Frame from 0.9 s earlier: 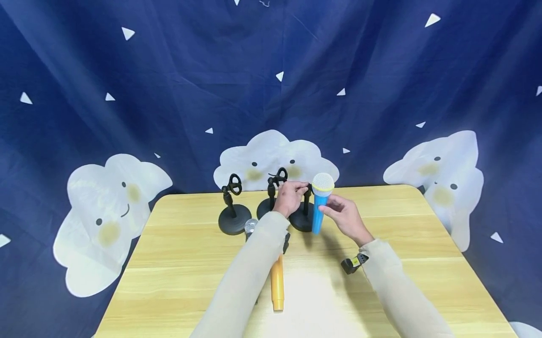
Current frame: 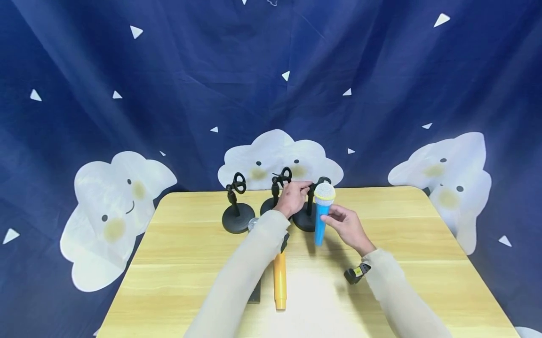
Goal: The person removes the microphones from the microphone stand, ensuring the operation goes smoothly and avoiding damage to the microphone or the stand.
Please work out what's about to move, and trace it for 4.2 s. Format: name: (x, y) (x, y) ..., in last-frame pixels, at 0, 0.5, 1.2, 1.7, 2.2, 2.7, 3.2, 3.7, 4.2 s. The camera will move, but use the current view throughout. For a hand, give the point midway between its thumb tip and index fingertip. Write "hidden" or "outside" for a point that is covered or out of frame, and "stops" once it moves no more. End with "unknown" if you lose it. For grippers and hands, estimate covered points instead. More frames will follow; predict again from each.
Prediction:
blue toy microphone with white head: (323, 214) (320, 218) (319, 225) (317, 229) (316, 235) (316, 240) (315, 245) (315, 250) (313, 254)
left hand: (310, 184) (309, 184) (304, 190) (298, 198) (292, 203) (285, 209) (278, 215) (274, 218) (271, 220)
right hand: (321, 215) (320, 219) (317, 225) (316, 229) (316, 232) (316, 236) (313, 240) (313, 245) (312, 250)

